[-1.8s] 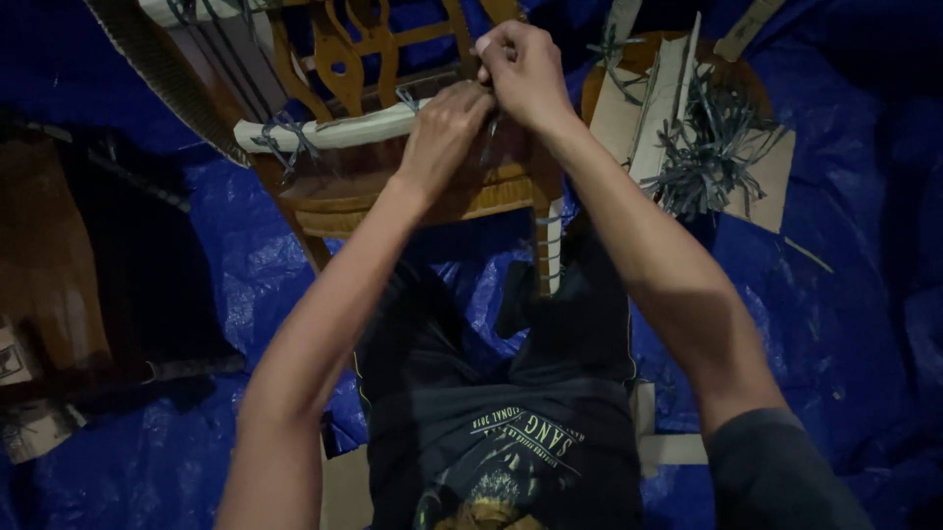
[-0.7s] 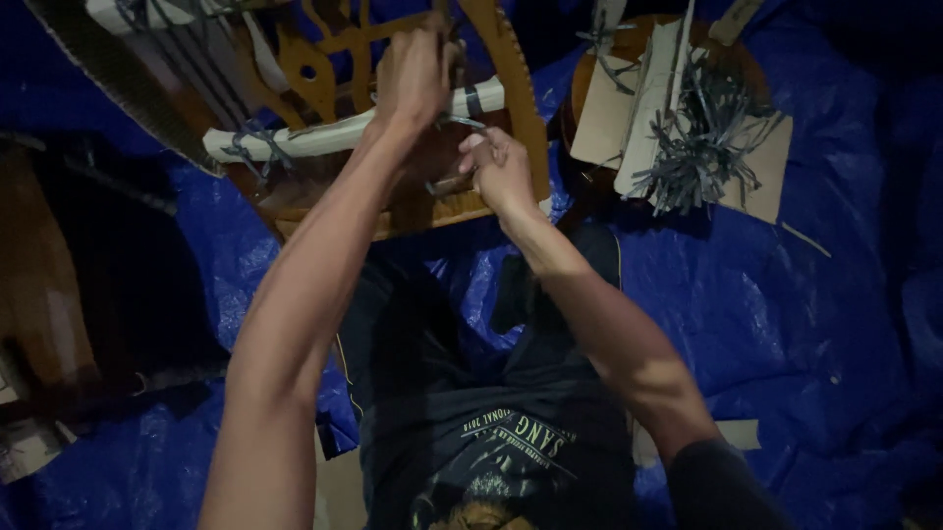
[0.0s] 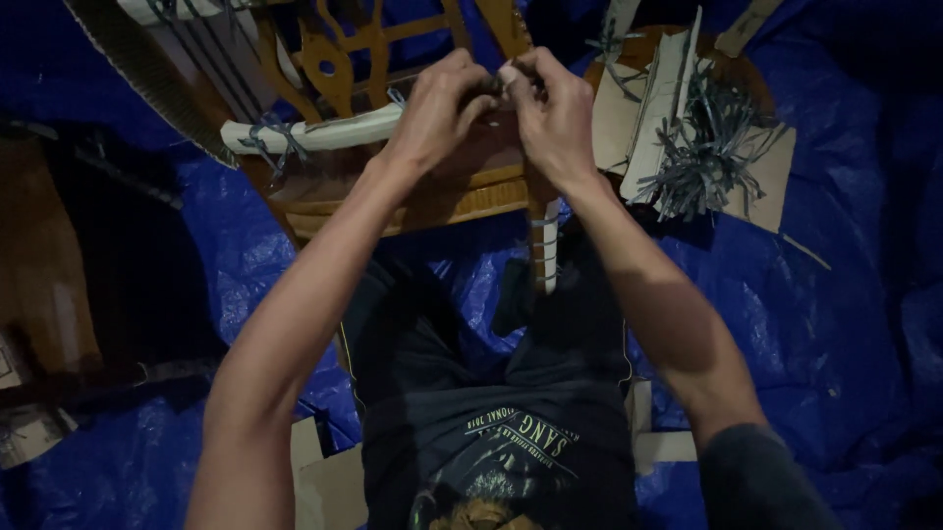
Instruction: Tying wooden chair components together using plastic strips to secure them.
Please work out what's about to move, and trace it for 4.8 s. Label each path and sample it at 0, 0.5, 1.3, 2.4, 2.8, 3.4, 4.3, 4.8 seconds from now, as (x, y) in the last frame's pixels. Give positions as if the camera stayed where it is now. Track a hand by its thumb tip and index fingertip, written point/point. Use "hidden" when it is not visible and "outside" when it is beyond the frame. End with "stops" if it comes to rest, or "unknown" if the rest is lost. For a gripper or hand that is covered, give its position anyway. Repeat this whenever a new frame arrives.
left hand: (490, 102)/(488, 86) (476, 98)/(481, 94) (475, 93)/(469, 82) (478, 89)/(473, 65) (479, 83)/(477, 82) (489, 153)/(482, 149) (470, 116)/(459, 116) (478, 62)/(462, 66)
right hand: (505, 69)/(508, 69) (488, 91)/(477, 85) (484, 82)/(493, 90) (507, 97)/(503, 75) (501, 79)/(501, 69) (496, 34)/(497, 30) (496, 73)/(494, 79) (491, 79)/(490, 72)

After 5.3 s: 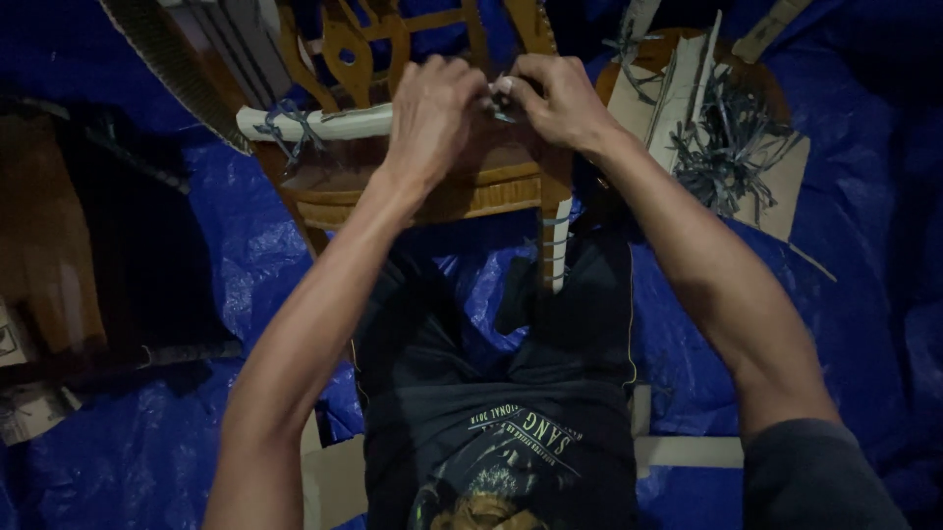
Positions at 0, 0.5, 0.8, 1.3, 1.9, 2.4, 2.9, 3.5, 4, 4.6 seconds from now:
grey plastic tie strip: (498, 100) (498, 98) (492, 110) (499, 94) (496, 102) (502, 108) (510, 120) stops
left hand: (475, 93)/(477, 88) (482, 97)/(495, 62) (492, 96)/(489, 60) (491, 90)/(481, 59) (486, 78)/(490, 73) (485, 76)/(485, 69) (491, 97)/(489, 84) (474, 325)/(479, 317) stops
right hand: (504, 81)/(506, 84) (501, 89)/(503, 92) (501, 97)/(514, 94) (506, 98)/(512, 83) (514, 98)/(512, 87) (514, 128)/(517, 122) (535, 161)/(541, 154) (582, 252)/(585, 250) (570, 253)/(567, 255) (574, 255)/(564, 266)

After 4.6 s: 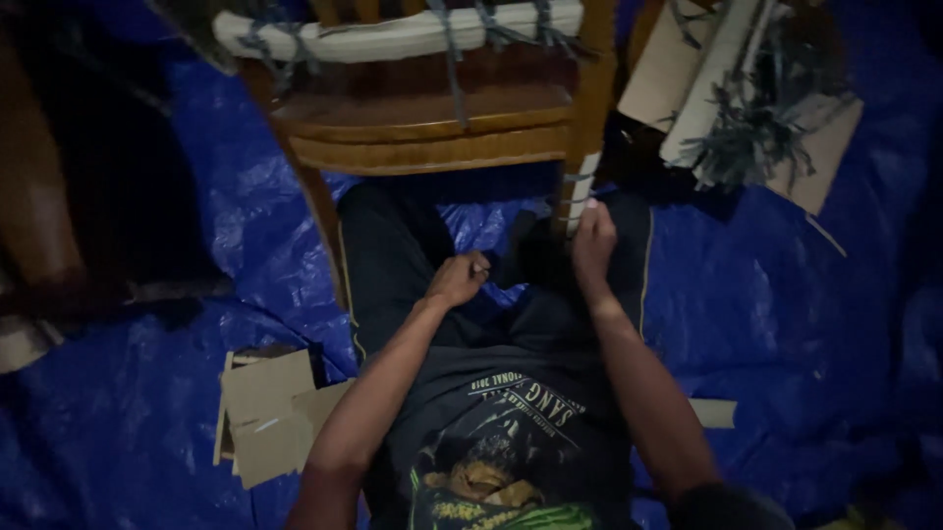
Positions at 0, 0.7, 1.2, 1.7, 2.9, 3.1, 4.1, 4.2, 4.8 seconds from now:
long folded cardboard strip: (710, 81) (710, 81) (715, 92) (733, 93) (600, 183) (573, 174) (325, 166) (266, 173) (227, 150)
bundle of grey plastic strips: (760, 125) (760, 125) (760, 125) (760, 125) (754, 132) (732, 157) (603, 218) (567, 239) (389, 240)
left hand: (484, 274)/(486, 265) (473, 278)/(481, 270) (467, 281)/(475, 272) (469, 284)/(477, 275) (541, 285)/(540, 268) (537, 284)/(535, 263) (407, 288)/(404, 265) (383, 296)/(375, 274) (362, 276)/(354, 268)
right hand: (593, 202)/(581, 214) (667, 159)/(654, 156) (668, 148)/(656, 150) (679, 160)/(671, 160) (763, 134)/(780, 136) (745, 153)/(754, 177) (636, 261)/(637, 250) (608, 274)/(612, 263) (484, 276)/(493, 266)

